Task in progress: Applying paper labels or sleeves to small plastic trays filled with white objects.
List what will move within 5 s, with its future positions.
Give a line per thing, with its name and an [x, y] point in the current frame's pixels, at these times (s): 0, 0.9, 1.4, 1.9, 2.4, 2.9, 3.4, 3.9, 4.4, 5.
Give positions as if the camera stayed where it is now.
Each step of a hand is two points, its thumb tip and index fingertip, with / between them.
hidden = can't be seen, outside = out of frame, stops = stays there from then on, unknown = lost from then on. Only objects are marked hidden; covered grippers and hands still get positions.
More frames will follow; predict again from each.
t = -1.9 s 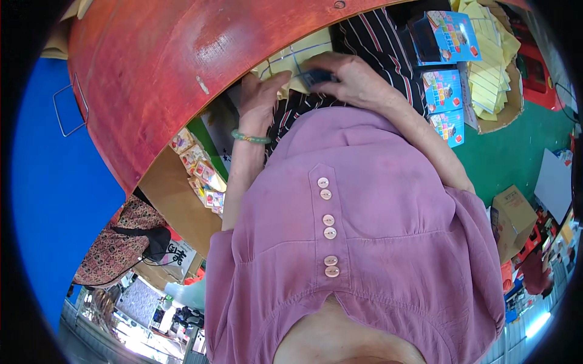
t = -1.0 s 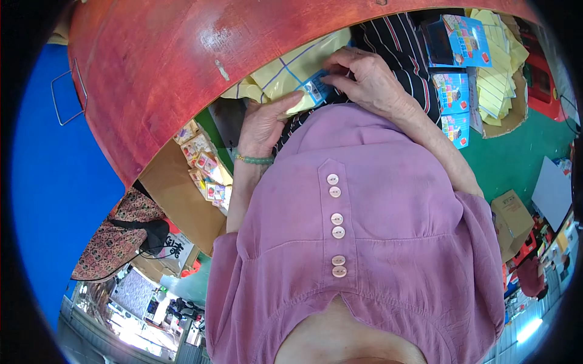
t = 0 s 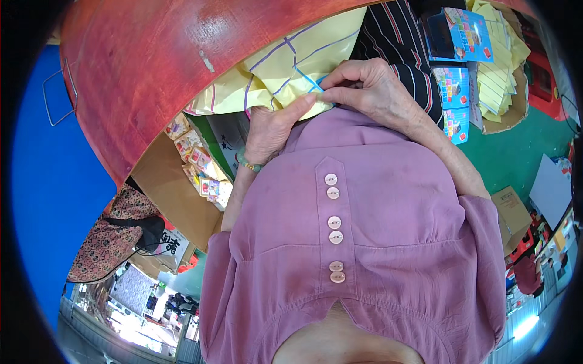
yellow backing sheet: [284, 68] [302, 61] [305, 60] [302, 59] [298, 59] [298, 60] [306, 57] [304, 58] [298, 58] [469, 62]
blue label strip: [322, 83] hidden hidden hidden hidden hidden [346, 85] [347, 84] [404, 37] [550, 129]
left hand: [311, 97]/[302, 75] [322, 96]/[316, 76] [325, 94]/[319, 76] [327, 90]/[323, 73] [325, 88]/[320, 72] [322, 87]/[314, 70] [327, 86]/[324, 72] [326, 87]/[321, 71] [253, 76]/[249, 58] [417, 67]/[419, 48]
right hand: [327, 98]/[325, 89] [341, 87]/[336, 89] [341, 86]/[335, 87] [342, 83]/[338, 84] [341, 80]/[336, 81] [341, 88]/[338, 80] [348, 83]/[345, 79] [351, 77]/[352, 74] [452, 40]/[445, 40] [551, 181]/[550, 173]

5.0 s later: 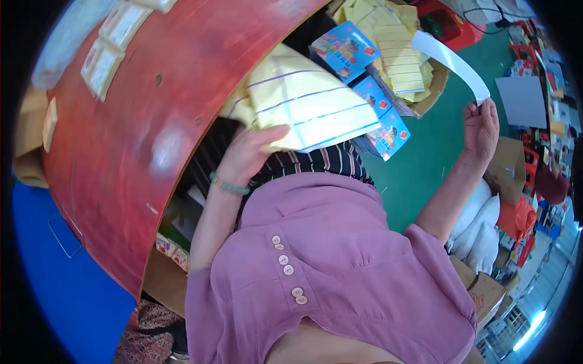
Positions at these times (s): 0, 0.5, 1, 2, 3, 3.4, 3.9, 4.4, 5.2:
yellow backing sheet: [305, 102] [417, 17] [350, 58] stops
blue label strip: [454, 62] [496, 129] [471, 81] outside [101, 178] [127, 210] [116, 178] [143, 194] [120, 151]
beige tray of white pieces: [100, 69] [100, 69] [100, 69] [119, 91] [103, 132] stops
left hand: [284, 131]/[287, 110] [419, 59]/[407, 63] [385, 93]/[379, 88] [144, 90]/[104, 74] [78, 183]/[116, 159] [84, 184]/[117, 160] [86, 194]/[100, 164] [152, 190]/[165, 175] [130, 212]/[151, 158]
right hand: [488, 104]/[482, 99] [506, 174]/[505, 171] [492, 109]/[488, 101] outside [97, 143]/[93, 144] [187, 222]/[160, 214] [210, 173]/[188, 158] [135, 188]/[112, 190] [96, 98]/[95, 86]

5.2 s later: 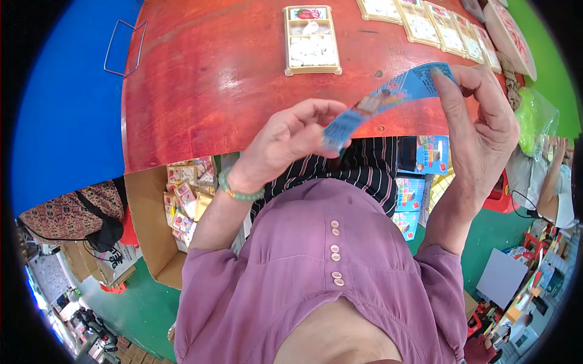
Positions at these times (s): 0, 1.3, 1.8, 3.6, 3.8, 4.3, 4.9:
blue label strip: [383, 98] [317, 29] [316, 30] [320, 32] [315, 31] stops
left hand: [322, 125]/[344, 110] [291, 27]/[280, 32] [289, 27]/[279, 33] [292, 33]/[277, 35] [292, 34]/[278, 35] [292, 32]/[275, 38] [298, 30]/[272, 32]
right hand: [435, 81]/[444, 81] [363, 28]/[367, 34] [360, 30]/[365, 35] [363, 37]/[384, 26] [340, 40]/[358, 16] [296, 62]/[324, 26] [286, 76]/[314, 25]

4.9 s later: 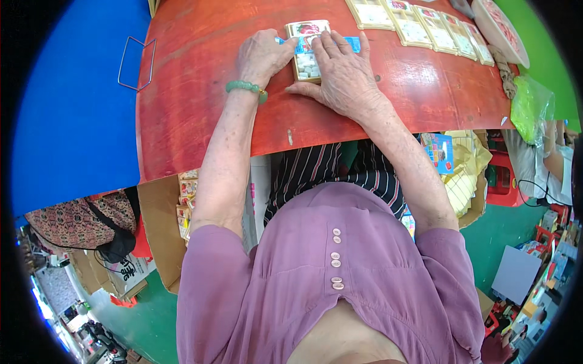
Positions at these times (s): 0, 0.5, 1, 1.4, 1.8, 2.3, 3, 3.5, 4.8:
blue label strip: [314, 44] [326, 49] [323, 54] [317, 59] [294, 66] [273, 68] [299, 87] [315, 100] [338, 108]
beige tray of white pieces: [312, 52] [317, 58] [317, 61] [306, 66] [291, 73] [271, 78] [299, 89] [318, 98] [351, 97]
left hand: [301, 43]/[277, 46] [309, 51]/[277, 60] [302, 61]/[276, 73] [294, 60]/[282, 71] [286, 71]/[273, 76] [265, 77]/[253, 88] [288, 99]/[271, 103] [307, 109]/[285, 111] [312, 112]/[293, 66]
right hand: [293, 86]/[315, 37] [294, 97]/[314, 47] [299, 92]/[318, 54] [301, 92]/[309, 63] [291, 98]/[298, 70] [279, 108]/[285, 74] [329, 81]/[324, 66] [340, 100]/[331, 84] [366, 116]/[361, 85]

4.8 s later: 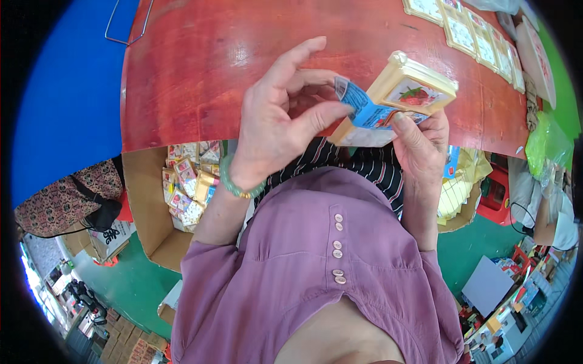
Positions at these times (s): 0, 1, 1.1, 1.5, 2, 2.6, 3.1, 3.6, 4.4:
blue label strip: [375, 113] [346, 136] [347, 138] [367, 148] hidden hidden [176, 208] [175, 223] hidden
beige tray of white pieces: [394, 105] [347, 172] [349, 174] [360, 176] [370, 171] [267, 166] [178, 210] [177, 225] hidden
beige tray of white pieces: [424, 7] [424, 7] [424, 7] [424, 7] [424, 7] [424, 7] outside [403, 12] [402, 42]
beige tray of white pieces: [458, 29] [458, 29] [458, 29] [458, 29] [458, 29] [458, 29] [459, 27] [454, 43] [452, 74]
left hand: [339, 107]/[327, 45] [336, 168]/[338, 120] [338, 173]/[343, 124] [344, 170]/[355, 138] [340, 162]/[354, 145] [268, 179]/[268, 166] [178, 219]/[177, 218] [156, 155]/[160, 135] unknown
right hand: [401, 127]/[405, 90] [355, 181]/[355, 159] [355, 183]/[357, 160] [346, 186]/[364, 159] [362, 172]/[363, 143] [331, 187]/[323, 133] [404, 1]/outside [396, 30]/[413, 5] [381, 80]/[417, 41]

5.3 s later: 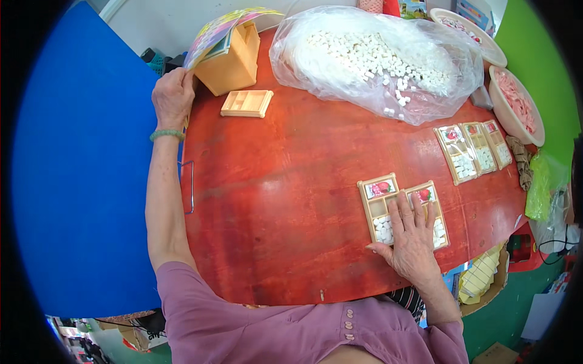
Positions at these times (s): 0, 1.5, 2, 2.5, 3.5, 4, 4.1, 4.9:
multicolored label sheet: [223, 27] [266, 253] [265, 248] [255, 262] [262, 258] [281, 232] [275, 225] [268, 238]
left hand: [191, 71]/[187, 76] [299, 296]/[277, 274] [288, 302]/[270, 288] [268, 312]/[270, 304] [213, 282]/[196, 270] [246, 217]/[224, 192] [239, 209]/[224, 184] [289, 240]/[284, 205]
right hand: [370, 248]/[397, 203] [336, 276]/[335, 256] [350, 277]/[351, 248] [333, 304]/[331, 298] [327, 266]/[332, 244] [317, 298]/[316, 278] [318, 279]/[318, 257] [361, 240]/[362, 233]

